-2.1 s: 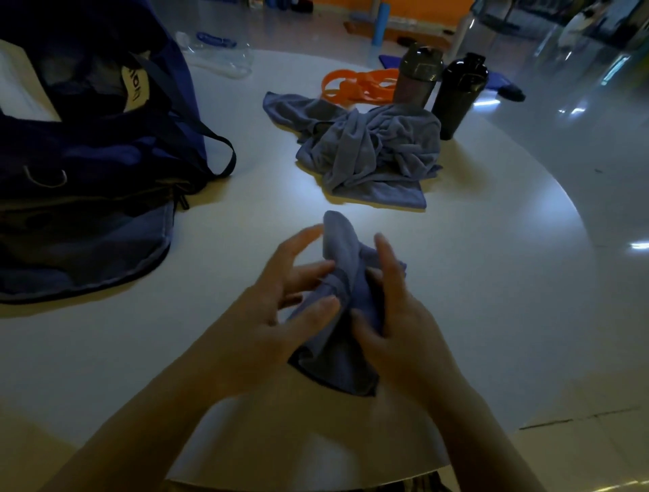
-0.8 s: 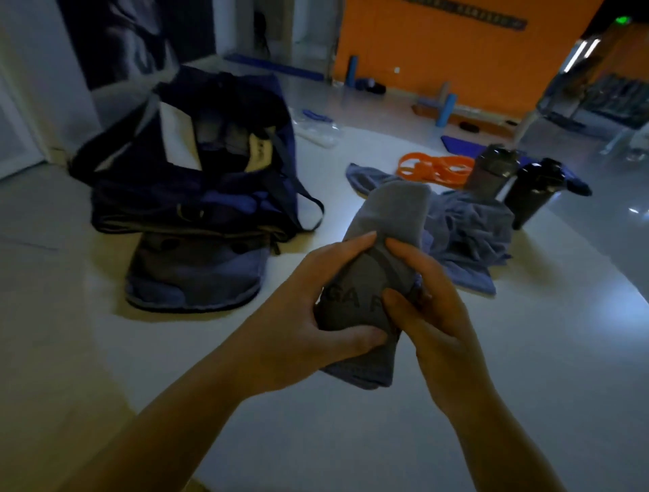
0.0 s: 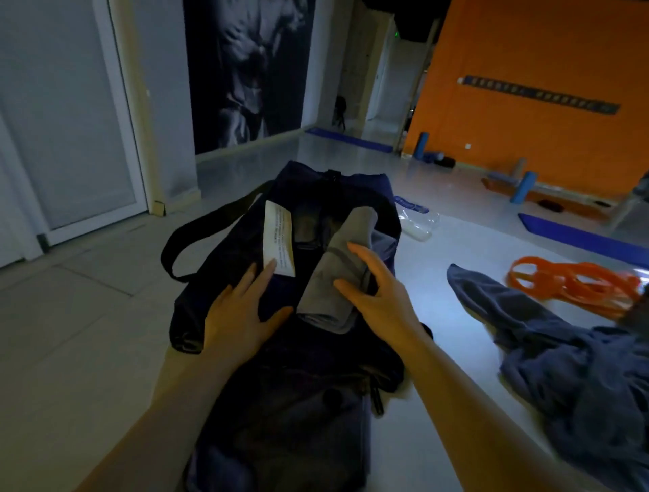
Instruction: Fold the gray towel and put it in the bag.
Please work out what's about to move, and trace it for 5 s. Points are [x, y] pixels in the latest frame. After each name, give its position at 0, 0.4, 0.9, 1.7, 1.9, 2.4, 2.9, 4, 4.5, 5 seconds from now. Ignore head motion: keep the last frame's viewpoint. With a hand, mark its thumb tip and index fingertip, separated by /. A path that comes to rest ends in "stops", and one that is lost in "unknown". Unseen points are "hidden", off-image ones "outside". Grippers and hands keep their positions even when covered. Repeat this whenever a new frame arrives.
gray towel: [343, 270] [359, 293] outside [401, 369] [376, 337] [364, 327] [358, 328] [335, 348] [294, 226] [294, 226]
navy duffel bag: [294, 284] [305, 306] outside outside outside outside outside outside outside [336, 429]
left hand: [294, 302]/[272, 256] [311, 337]/[290, 280] outside [345, 351]/[387, 267] [348, 339]/[390, 252] [309, 393]/[356, 300] [315, 346]/[383, 251] [288, 456]/[328, 327] outside/[330, 393] [294, 365]/[299, 297]
right hand: [337, 278]/[353, 239] [351, 310]/[366, 270] outside [481, 484]/[432, 392] [411, 357]/[398, 290] [322, 442]/[352, 360] [327, 366]/[349, 302] outside/[366, 424] outside outside/[453, 412]

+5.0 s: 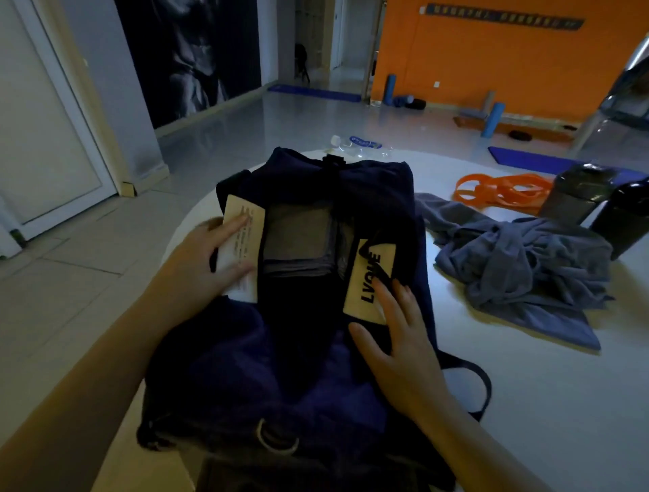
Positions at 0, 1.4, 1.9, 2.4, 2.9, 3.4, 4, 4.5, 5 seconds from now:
navy duffel bag: [299, 309] [275, 224] stops
gray towel: [527, 282] [527, 282] [548, 271] [529, 292] [520, 299] [527, 282] [608, 204] [574, 202] outside
gray towel: [451, 218] [451, 218] [451, 218] [461, 222] [456, 223] [480, 207] [538, 278] stops
left hand: [254, 259]/[250, 210] [466, 310]/[459, 282] [496, 285]/[489, 278] [438, 297]/[442, 296] [492, 281]/[467, 247] [471, 214]/[473, 207] outside [568, 53]/[587, 45] outside
right hand: [349, 324]/[372, 270] [512, 315]/[499, 298] [548, 340]/[548, 327] [565, 322]/[574, 311] [545, 327]/[575, 302] [562, 320]/[575, 306] outside outside outside

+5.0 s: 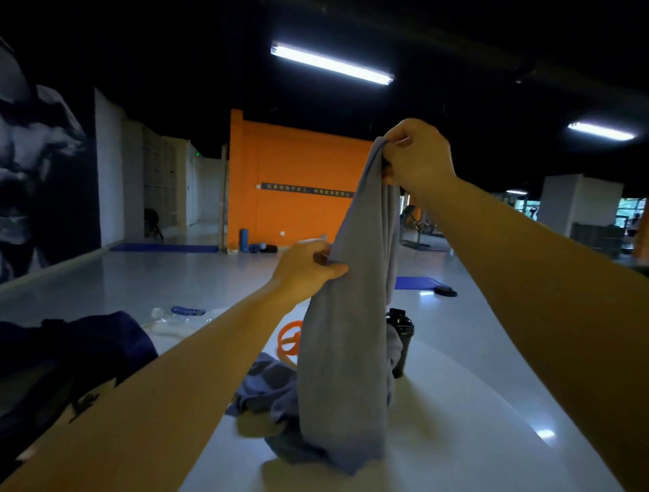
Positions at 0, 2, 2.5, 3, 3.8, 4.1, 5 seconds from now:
gray towel: [350, 320] hidden outside outside outside outside outside

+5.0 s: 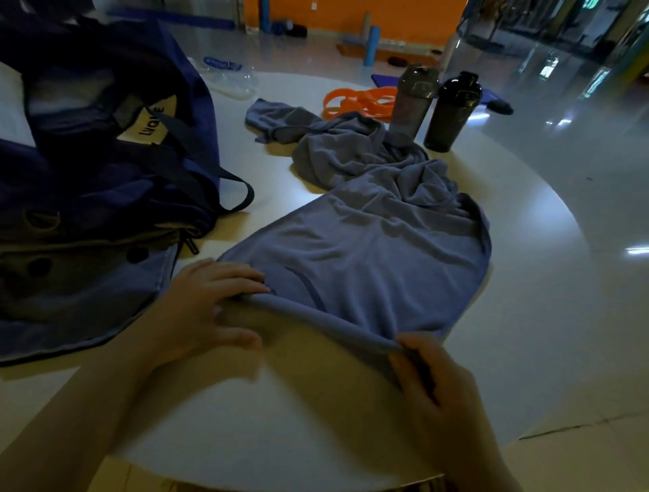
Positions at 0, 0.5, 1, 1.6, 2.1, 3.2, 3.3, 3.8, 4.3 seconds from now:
gray towel: [365, 254] [394, 287] [405, 275] [443, 87] outside hidden hidden hidden outside
right hand: [386, 355]/[384, 349] [428, 360]/[426, 357] [463, 305]/[451, 302] outside unknown

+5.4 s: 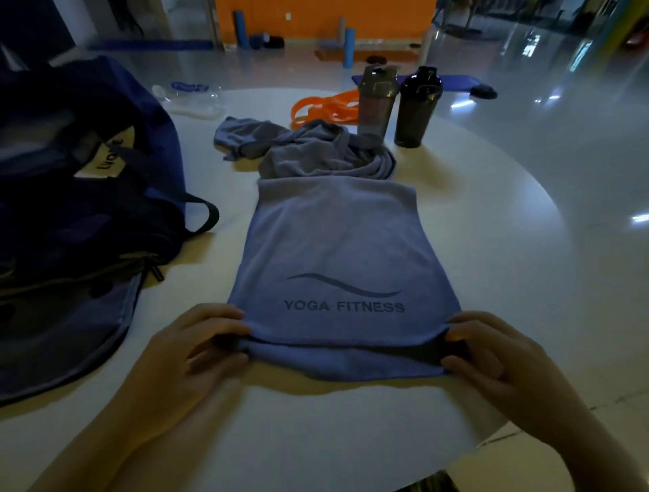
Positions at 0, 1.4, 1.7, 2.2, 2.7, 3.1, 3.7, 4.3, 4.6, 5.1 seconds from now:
gray towel: [343, 274] hidden [336, 284] [336, 267] [335, 259] [334, 267] [330, 269] [333, 266] [333, 261] [332, 132]

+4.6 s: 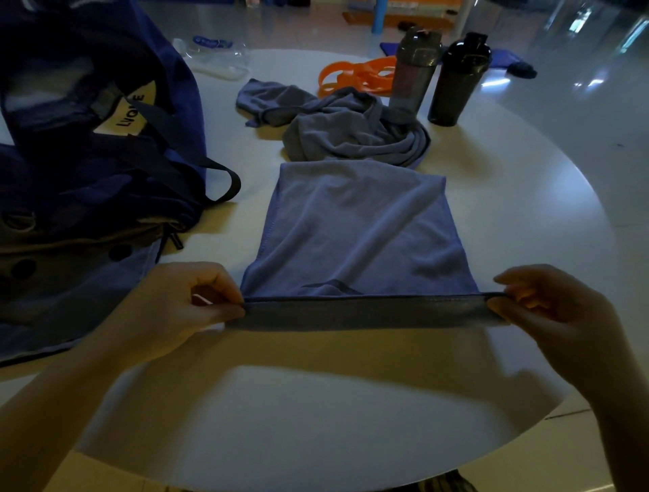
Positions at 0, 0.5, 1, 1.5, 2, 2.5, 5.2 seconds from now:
gray towel: [363, 246] [381, 100] outside [457, 57] [524, 346] [387, 310] hidden
left hand: [252, 315]/[250, 308] outside unknown
right hand: [503, 296]/[496, 279] outside unknown

